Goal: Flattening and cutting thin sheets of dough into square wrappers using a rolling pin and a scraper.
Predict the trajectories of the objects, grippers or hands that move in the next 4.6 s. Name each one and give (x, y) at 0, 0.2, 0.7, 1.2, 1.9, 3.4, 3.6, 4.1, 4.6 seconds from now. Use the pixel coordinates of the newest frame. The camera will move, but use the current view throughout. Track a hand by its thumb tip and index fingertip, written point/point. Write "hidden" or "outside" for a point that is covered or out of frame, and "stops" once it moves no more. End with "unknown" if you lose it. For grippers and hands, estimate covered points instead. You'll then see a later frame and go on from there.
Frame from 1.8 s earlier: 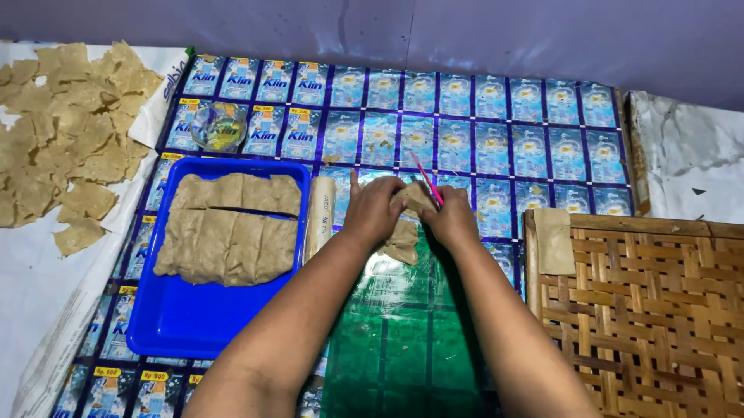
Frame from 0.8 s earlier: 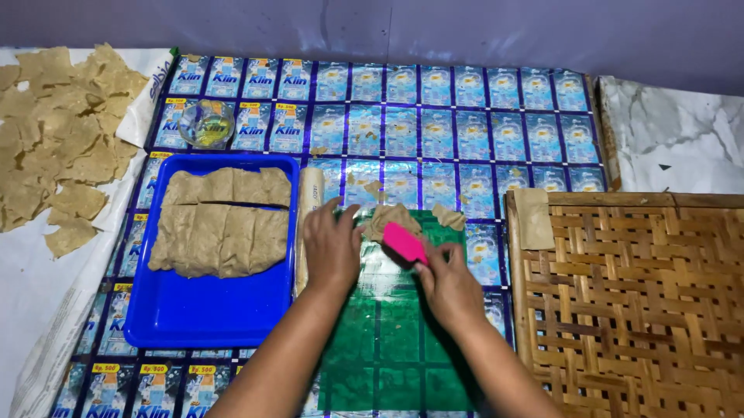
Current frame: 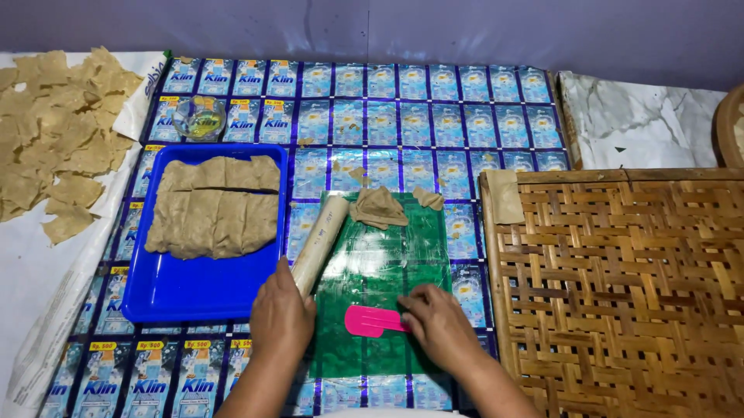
rolling pin: (316, 252) (348, 280) (380, 201) (383, 206) (384, 220) (383, 250) (384, 254) (386, 231) (379, 267)
left hand: (307, 300)/(280, 261) (313, 324)/(316, 278) (361, 209)/(356, 190) (355, 192)/(346, 198) (359, 218)/(345, 187) (351, 249)/(347, 218) (351, 267)/(348, 234) (351, 209)/(345, 186) (341, 293)/(343, 260)
right hand: (404, 318)/(401, 299) (409, 267)/(410, 244) (414, 178)/(428, 190) (416, 187)/(425, 198) (413, 211)/(428, 186) (411, 248)/(426, 214) (413, 268)/(431, 231) (414, 201)/(427, 180) (437, 283)/(434, 250)

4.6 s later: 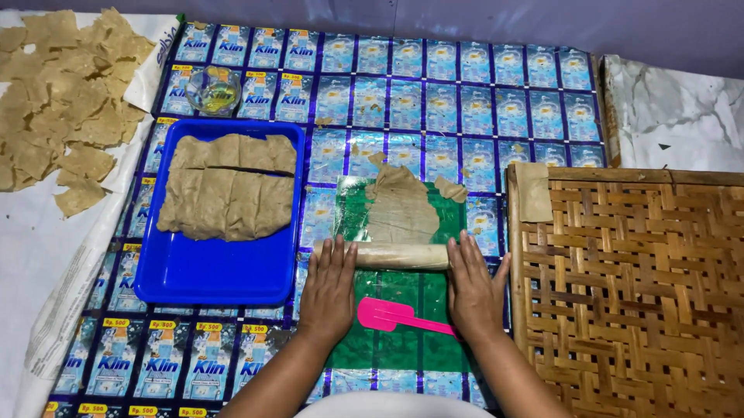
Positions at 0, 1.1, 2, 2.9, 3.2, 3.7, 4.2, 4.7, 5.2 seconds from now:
pink plastic scraper: (410, 319) (410, 319) (410, 319) (410, 319) (410, 319) (409, 313) (482, 220) (471, 190) (452, 188)
rolling pin: (393, 255) (400, 213) (401, 223) (398, 242) (403, 253) (351, 222) (333, 223) (322, 220) (324, 219)
left hand: (353, 278)/(356, 245) (364, 191)/(357, 161) (375, 221)/(359, 186) (370, 262)/(362, 226) (361, 263)/(356, 236) (337, 278)/(310, 253) (328, 280)/(333, 265) (332, 281)/(337, 265) (334, 280)/(340, 264)
right hand: (451, 274)/(450, 240) (431, 192)/(445, 164) (427, 219)/(448, 186) (428, 265)/(449, 226) (431, 287)/(446, 254) (413, 326)/(405, 306) (473, 225)/(474, 223) (461, 192)/(465, 197) (441, 189)/(444, 195)

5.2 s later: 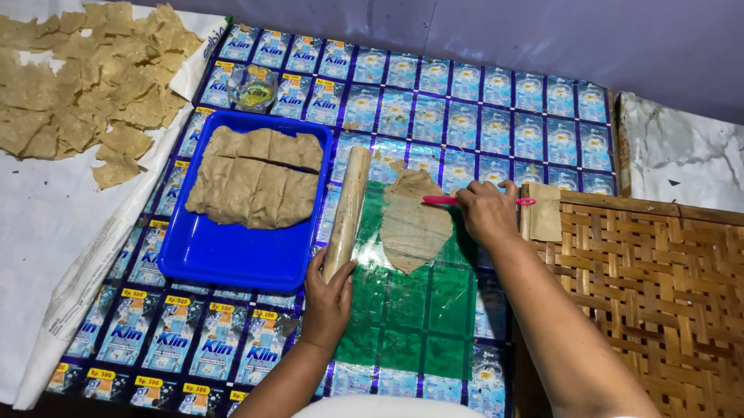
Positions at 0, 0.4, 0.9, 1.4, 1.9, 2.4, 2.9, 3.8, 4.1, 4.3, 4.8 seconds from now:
pink plastic scraper: (472, 201) (448, 198) (465, 226) (482, 261) (457, 257) (431, 259) (434, 287) (432, 278) (436, 259) (436, 244) (430, 260)
right hand: (461, 201)/(463, 207) (433, 199)/(437, 202) (455, 229)/(455, 230) (472, 265)/(472, 266) (448, 260)/(447, 261) (421, 259)/(421, 258) (433, 296)/(440, 297) (431, 274)/(437, 275) (433, 255)/(439, 257) (433, 241)/(440, 243) (428, 257)/(435, 258)

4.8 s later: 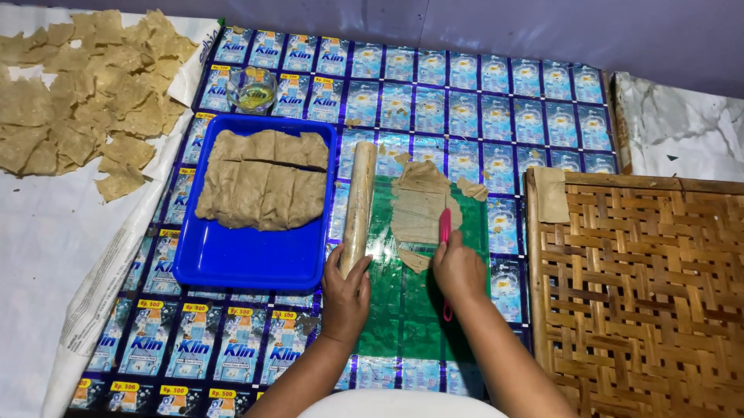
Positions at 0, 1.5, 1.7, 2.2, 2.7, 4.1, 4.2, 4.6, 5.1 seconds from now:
pink plastic scraper: (445, 248) (416, 223) (424, 214) (485, 274) (483, 195) (476, 183) (481, 187) (477, 221) (461, 226)
working lump of dough: (422, 208) (422, 208) (422, 208) (422, 208) (423, 181) (412, 177) stops
left hand: (367, 273)/(373, 257) (365, 276)/(370, 255) (365, 275)/(371, 255) (365, 277)/(371, 255) (365, 278)/(370, 257) (364, 279)/(369, 256) (367, 279)/(369, 257) (383, 274)/(383, 251) (399, 210)/(409, 213)
right hand: (443, 246)/(450, 246) (415, 221)/(423, 220) (423, 214)/(433, 213) (487, 283)/(475, 264) (477, 196)/(468, 188) (476, 185)/(483, 175) (473, 193)/(490, 180) (484, 222)/(487, 224) (465, 226)/(467, 230)

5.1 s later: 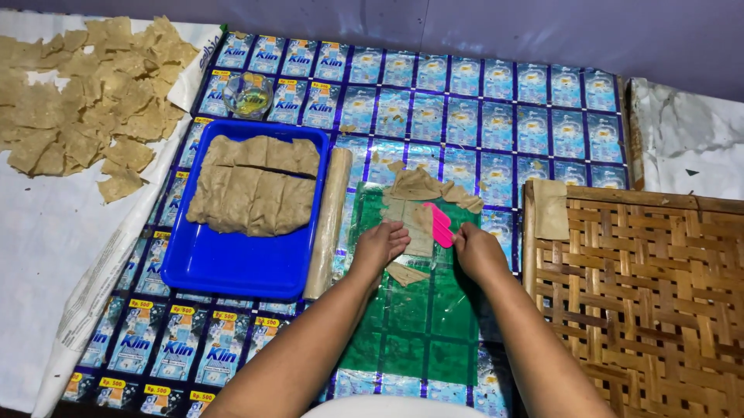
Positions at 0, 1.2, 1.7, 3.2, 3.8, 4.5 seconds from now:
pink plastic scraper: (453, 239) (485, 269) stops
cut rectangular dough wrapper: (417, 230) (433, 285) (483, 306) (603, 216) stops
left hand: (387, 220)/(400, 223) (415, 235)/(424, 264) (452, 261)/(466, 278) (404, 311)/(406, 285) stops
right hand: (457, 239)/(460, 243) (464, 261)/(430, 263) (539, 297)/(506, 299) (641, 219)/(620, 215) (636, 220)/(621, 219) (632, 233)/(623, 228)

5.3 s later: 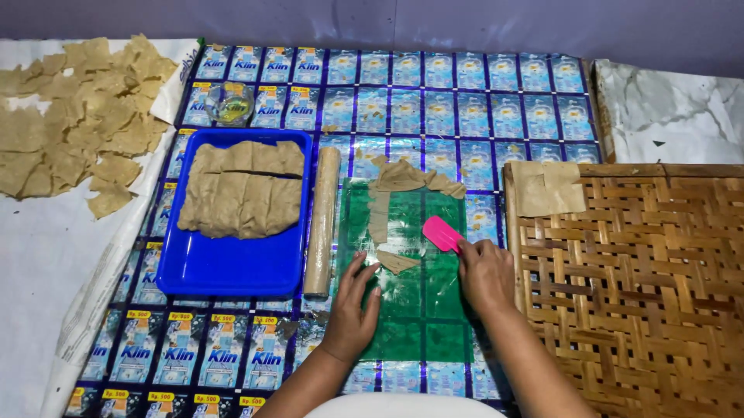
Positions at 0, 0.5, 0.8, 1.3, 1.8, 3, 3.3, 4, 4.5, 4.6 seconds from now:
pink plastic scraper: (460, 248) (409, 253) (419, 223) (463, 217) (440, 194) (423, 221) (408, 273) (438, 298) stops
rolling pin: (322, 221) (322, 221) (322, 221) (322, 221) (322, 221) (320, 211) (333, 222) (393, 207) (394, 218) (393, 219)
working lump of dough: (398, 178) (398, 178) (396, 176) (399, 179) (399, 179) (397, 199) (404, 200) stops
left hand: (377, 291)/(379, 265) (361, 282)/(360, 255) (365, 243)/(364, 214) (388, 192)/(364, 173) (386, 188)/(379, 175) (326, 224)/(319, 197) (334, 238)/(315, 209) (391, 224)/(400, 194) (393, 217)/(377, 184) (388, 216)/(376, 185)
right hand: (462, 258)/(463, 241) (412, 261)/(408, 249) (421, 229)/(416, 226) (462, 220)/(467, 213) (447, 211)/(440, 201) (431, 240)/(413, 216) (422, 299)/(402, 268) (428, 183)/(440, 195) (438, 198)/(438, 180) (436, 201)/(437, 178)

